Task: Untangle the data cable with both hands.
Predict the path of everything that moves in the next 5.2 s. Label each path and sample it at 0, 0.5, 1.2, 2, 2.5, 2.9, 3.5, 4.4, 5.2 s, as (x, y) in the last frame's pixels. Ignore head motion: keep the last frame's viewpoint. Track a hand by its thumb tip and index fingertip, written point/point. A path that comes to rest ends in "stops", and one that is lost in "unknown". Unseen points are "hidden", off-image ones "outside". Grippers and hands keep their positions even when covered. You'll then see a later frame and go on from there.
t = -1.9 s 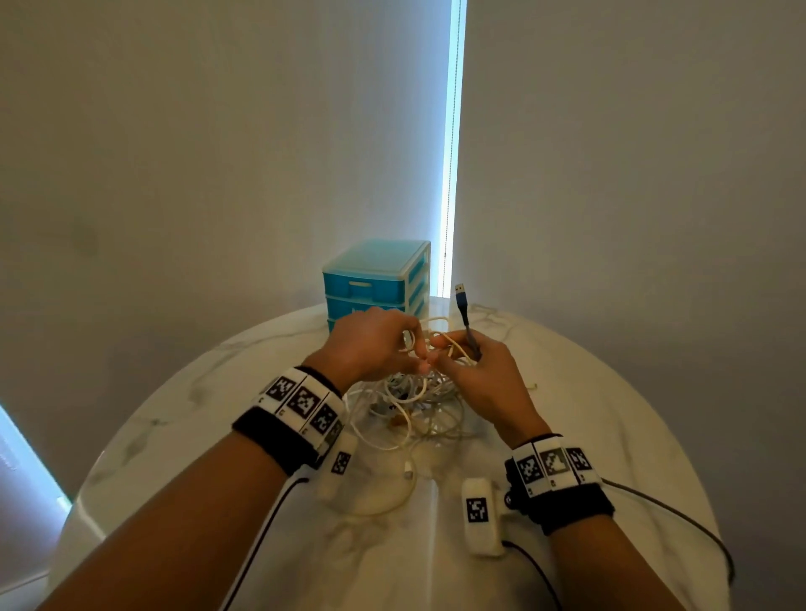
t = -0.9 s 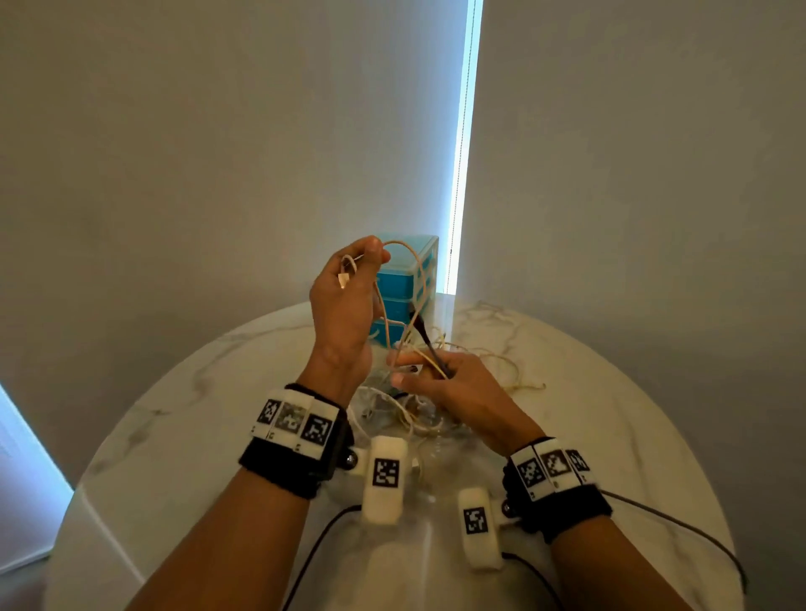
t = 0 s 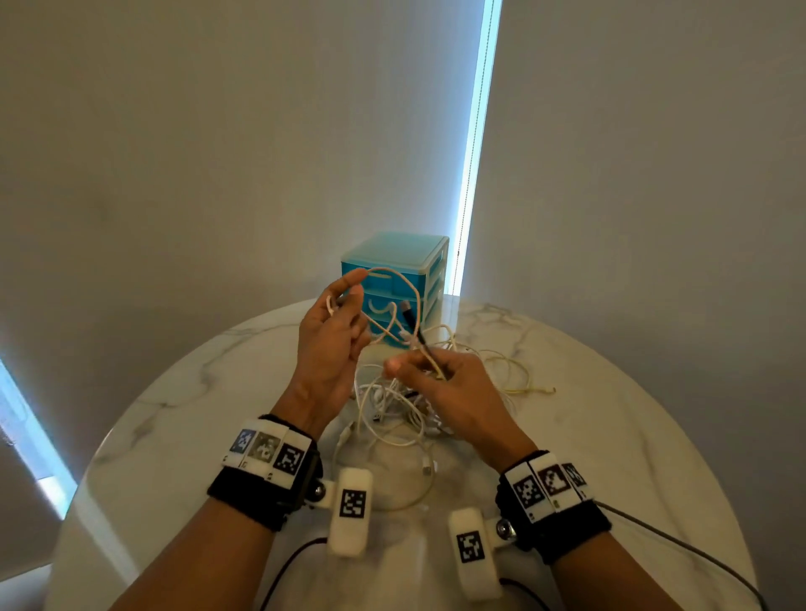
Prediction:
bunch of black and white USB cables: (423, 348) (486, 307) (468, 319) (483, 332) (462, 318) (688, 301) (500, 277) (451, 304) (446, 288)
tangle of white cables: (397, 403) (420, 394) (415, 396) (416, 398) (417, 401) (427, 388) (421, 395) (431, 401) (431, 401)
left hand: (358, 293)/(366, 278) (425, 331)/(423, 332) (413, 309)/(405, 286) (376, 290)/(382, 305) (407, 296)/(413, 317) (376, 276)/(394, 290) (417, 303)/(437, 284) (378, 263)/(456, 278) (342, 187)/(361, 235)
right hand: (398, 361)/(395, 363) (464, 315)/(451, 313) (444, 329)/(449, 316) (452, 349)/(448, 344) (432, 334)/(434, 339) (636, 290)/(687, 291) (480, 283)/(448, 295) (439, 308)/(418, 324) (477, 304)/(497, 325)

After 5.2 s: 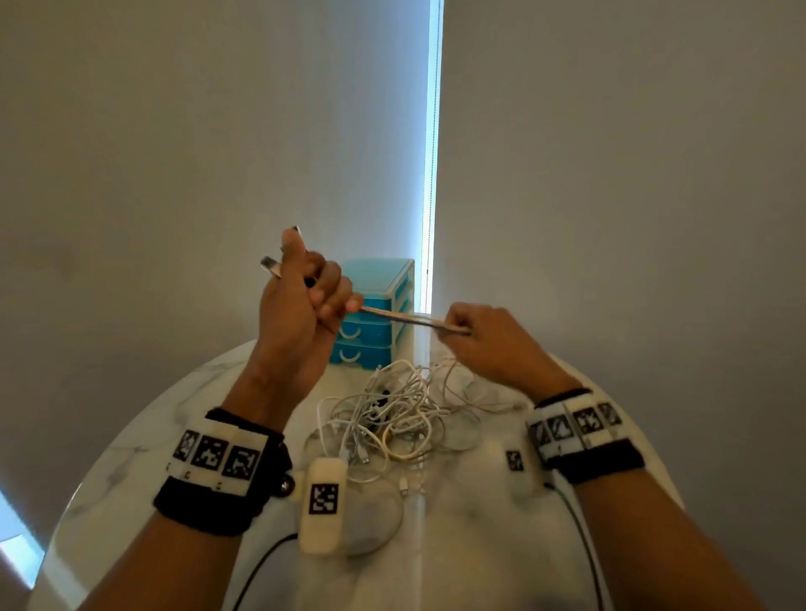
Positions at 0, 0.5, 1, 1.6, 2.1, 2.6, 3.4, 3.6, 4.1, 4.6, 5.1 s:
bunch of black and white USB cables: (401, 316) (436, 267) (463, 233) (448, 346) (386, 319) (405, 303) (432, 320) (419, 343) (438, 332) (481, 336) (481, 339)
tangle of white cables: (393, 418) (393, 418) (393, 418) (393, 418) (393, 418) (393, 418) (393, 418) (376, 429) (387, 418) (385, 417) (400, 404)
left hand: (295, 234)/(315, 277) (281, 161)/(270, 226) (265, 138)/(273, 203) (395, 215)/(382, 269) (386, 273)/(386, 306) (384, 292)/(386, 286) (343, 417)/(337, 400) (347, 427)/(348, 422) (364, 381)/(364, 372) (350, 362)/(344, 360) (304, 298)/(296, 294)
right hand: (434, 327)/(453, 346) (540, 248)/(541, 278) (623, 189)/(635, 206) (429, 330)/(404, 304) (400, 323)/(407, 350) (432, 288)/(423, 322) (423, 322)/(429, 357) (385, 347)/(414, 370) (422, 333)/(408, 349) (441, 323)/(459, 357) (445, 369)/(466, 369)

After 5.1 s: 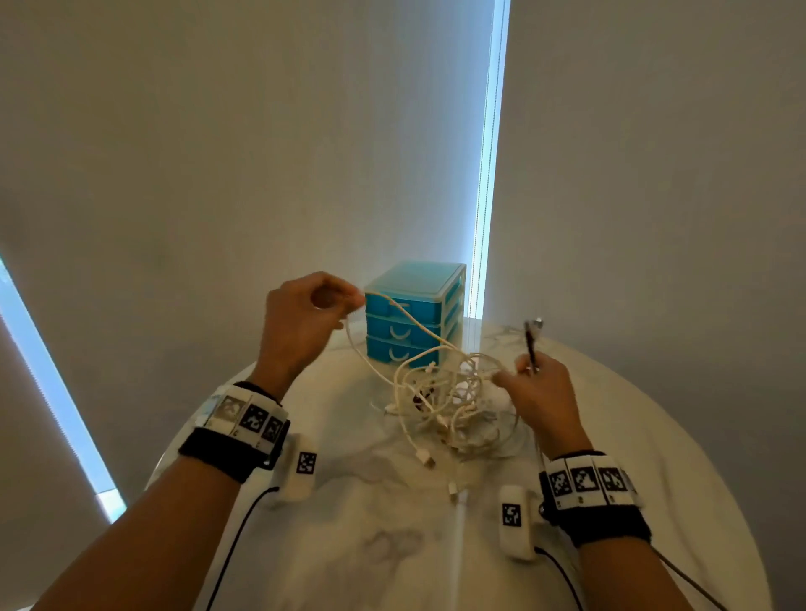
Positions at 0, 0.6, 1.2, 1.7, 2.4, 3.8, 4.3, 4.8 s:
bunch of black and white USB cables: (531, 346) (494, 344) (542, 389) (524, 345) (565, 333) (605, 325) (624, 331) (523, 356)
tangle of white cables: (447, 401) (429, 409) (456, 406) (446, 406) (449, 402) (462, 397) (476, 423) (437, 388)
left hand: (361, 297)/(354, 293) (367, 275)/(356, 275) (402, 368)/(394, 366) (409, 319)/(424, 320) (416, 315)/(410, 348) (448, 356)/(441, 366) (464, 370)/(472, 333) (388, 259)/(391, 269)
right hand: (493, 374)/(515, 375) (470, 336)/(437, 372) (577, 310)/(556, 317) (482, 334)/(508, 371) (532, 314)/(530, 350) (561, 294)/(533, 293) (591, 296)/(566, 272) (480, 368)/(499, 387)

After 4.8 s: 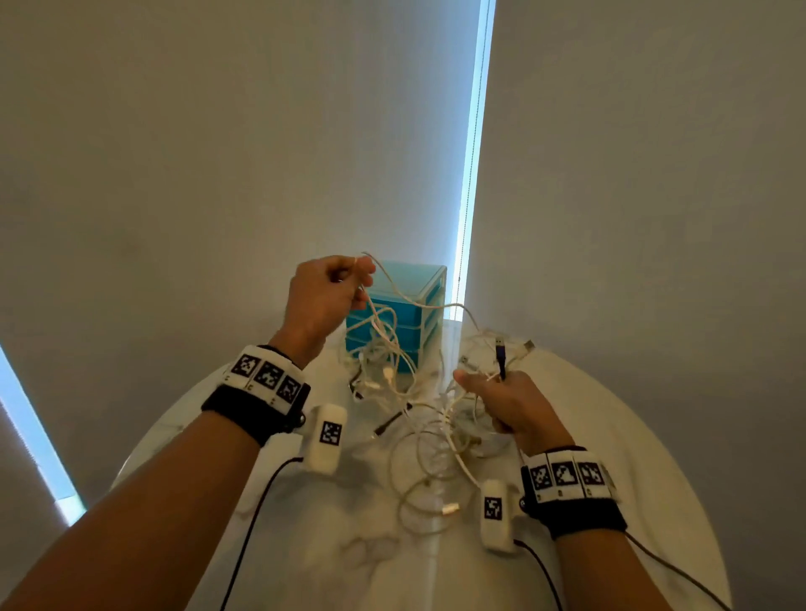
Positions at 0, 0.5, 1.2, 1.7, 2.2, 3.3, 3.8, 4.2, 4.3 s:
bunch of black and white USB cables: (501, 359) (470, 344) (588, 346) (551, 342) (449, 370) (575, 313) (553, 365) (481, 368) (474, 373)
tangle of white cables: (416, 391) (413, 416) (438, 432) (436, 394) (414, 404) (446, 421) (451, 432) stops
left hand: (368, 260)/(372, 270) (418, 287)/(420, 296) (462, 377)/(454, 353) (388, 284)/(391, 293) (378, 286)/(375, 285) (448, 359)/(462, 341) (474, 350)/(479, 346) (518, 356)/(507, 337) (501, 355)/(485, 351)
right hand: (458, 370)/(477, 390) (424, 347)/(426, 346) (551, 305)/(532, 297) (497, 316)/(512, 347) (416, 394)/(424, 384) (554, 313)/(529, 331) (535, 366)/(543, 384) (457, 376)/(460, 352) (449, 380)/(456, 364)

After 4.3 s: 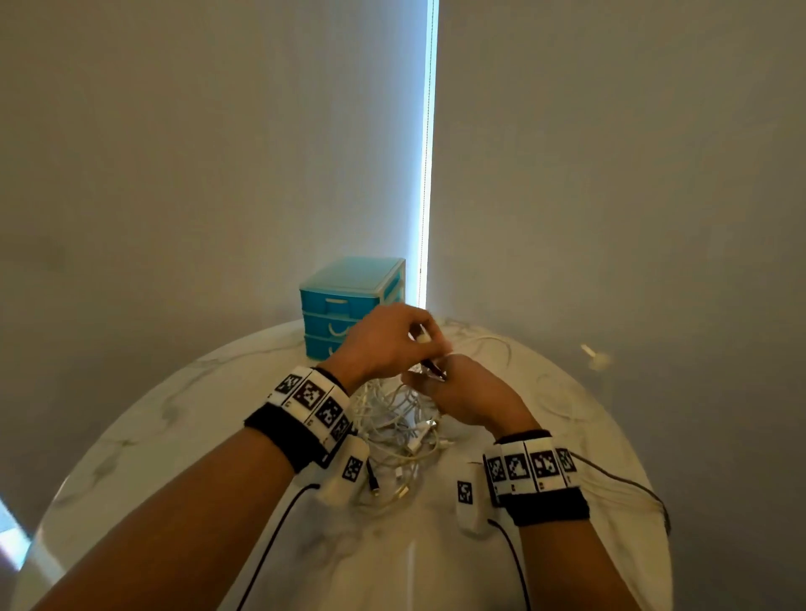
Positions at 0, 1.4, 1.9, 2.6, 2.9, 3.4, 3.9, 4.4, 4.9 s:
bunch of black and white USB cables: (431, 363) (451, 312) (409, 310) (417, 259) (465, 252) (485, 346) (389, 324) (368, 347) (378, 359)
left hand: (455, 343)/(440, 341) (482, 305)/(471, 308) (343, 244)/(347, 236) (303, 169)/(289, 191) (362, 182)/(349, 203) (409, 218)/(392, 239) (362, 229)/(368, 257) (358, 287)/(379, 311) (368, 353)/(376, 329)
right hand: (406, 372)/(414, 355) (430, 345)/(429, 350) (427, 359)/(463, 361) (515, 270)/(518, 295) (580, 231)/(604, 244) (599, 385)/(601, 379) (395, 349)/(386, 343) (348, 359)/(352, 367) (383, 362)/(385, 397)

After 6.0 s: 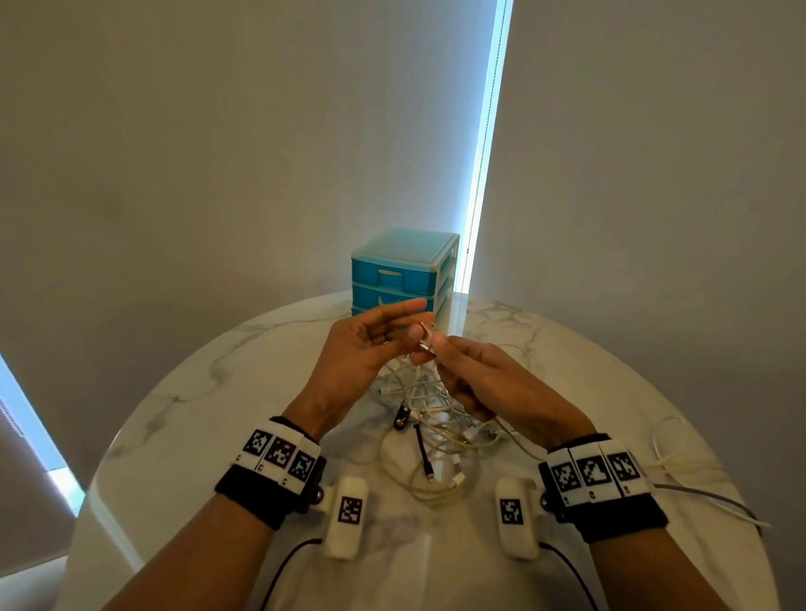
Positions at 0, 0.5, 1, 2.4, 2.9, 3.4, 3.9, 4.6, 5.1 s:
bunch of black and white USB cables: (428, 343) (532, 314) (487, 344) (517, 305) (511, 315) (406, 375) (414, 337) (530, 283) (479, 346)
tangle of white cables: (435, 422) (441, 400) (427, 402) (451, 391) (445, 397) (425, 416) (413, 415) (451, 421) (415, 398)
left hand: (416, 333)/(419, 304) (401, 360)/(402, 352) (369, 372)/(355, 368) (435, 357)/(431, 290) (438, 331)/(442, 304) (344, 256)/(329, 238) (305, 245)/(304, 237) (462, 354)/(474, 359) (340, 269)/(362, 267)
right hand: (440, 333)/(421, 363) (488, 314)/(493, 337) (459, 347)/(461, 359) (476, 319)/(476, 324) (475, 333)/(473, 336) (375, 391)/(387, 412) (371, 346)/(365, 354) (489, 270)/(463, 280) (451, 367)/(446, 359)

